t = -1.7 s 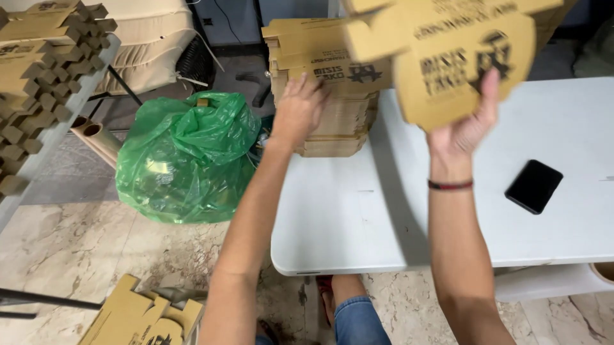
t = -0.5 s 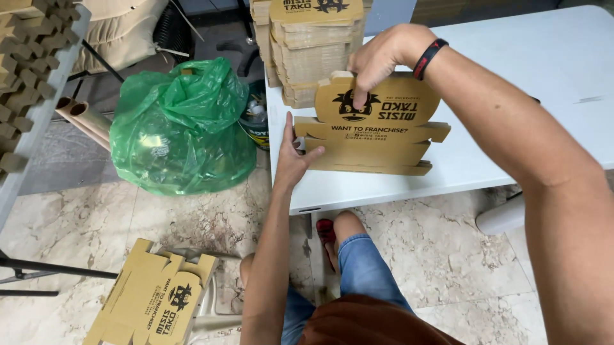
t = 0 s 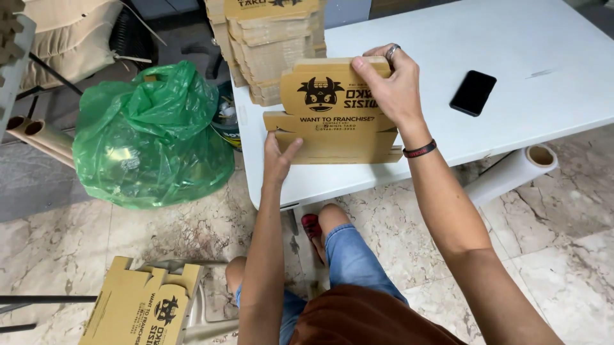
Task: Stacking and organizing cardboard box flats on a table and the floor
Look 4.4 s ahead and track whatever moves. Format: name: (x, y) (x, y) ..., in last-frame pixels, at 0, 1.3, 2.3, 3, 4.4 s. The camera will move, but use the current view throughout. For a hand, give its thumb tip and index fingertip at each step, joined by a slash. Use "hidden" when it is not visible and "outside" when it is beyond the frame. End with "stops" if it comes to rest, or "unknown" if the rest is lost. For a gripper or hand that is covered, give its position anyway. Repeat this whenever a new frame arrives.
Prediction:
bundle of brown printed cardboard box flats: (336, 115) (272, 185) (251, 325) (274, 321) (276, 338)
left hand: (302, 138)/(289, 121) (191, 246)/(219, 217) (206, 341)/(203, 331) (236, 340)/(231, 339) (194, 334)/outside
right hand: (358, 57)/(368, 65) (274, 167)/(292, 155) (243, 260)/(246, 247) (250, 284)/(282, 262) (293, 272)/(278, 275)

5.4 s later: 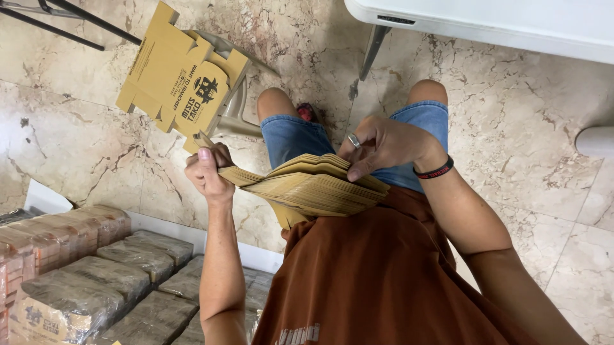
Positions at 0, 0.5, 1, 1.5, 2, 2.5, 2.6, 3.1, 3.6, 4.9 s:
bundle of brown printed cardboard box flats: (299, 186) (295, 181) (294, 181) (293, 181) (293, 179) (294, 178) (293, 177) (292, 178) (291, 175) (295, 169)
left hand: (203, 151)/(226, 177) (204, 150)/(227, 174) (205, 150)/(226, 175) (209, 148)/(228, 174) (210, 148)/(231, 174) (210, 148)/(231, 175) (210, 148)/(231, 175) (211, 147)/(230, 172) stops
right hand: (341, 181)/(334, 173) (340, 191)/(322, 160) (339, 184)/(323, 159) (336, 162)/(311, 155) (331, 189)/(311, 161) (334, 179)/(317, 158) (336, 173)/(320, 155) (325, 199)/(300, 151) (327, 189)/(303, 149) (323, 183)/(301, 142)

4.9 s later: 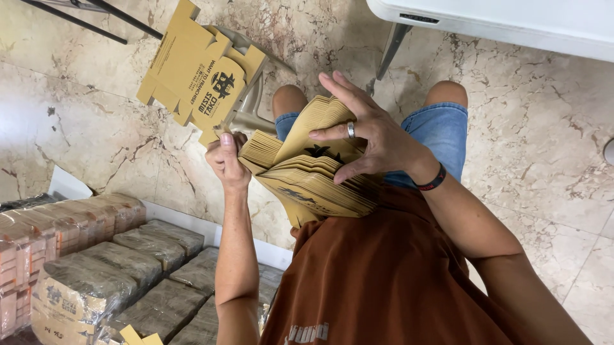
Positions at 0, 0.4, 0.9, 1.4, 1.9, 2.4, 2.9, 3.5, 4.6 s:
left hand: (226, 137)/(234, 164) (227, 138)/(232, 165) (228, 138)/(236, 165) (227, 140)/(233, 168) (228, 140)/(233, 169) (230, 141)/(233, 166) (231, 142)/(232, 169) (231, 142)/(235, 169) (227, 154)/(234, 178)
right hand: (333, 181)/(312, 138) (329, 168)/(315, 131) (329, 196)/(303, 146) (330, 188)/(306, 148) (323, 162)/(306, 142) (327, 205)/(300, 152) (328, 194)/(304, 153) (327, 186)/(304, 153) (329, 200)/(304, 167)

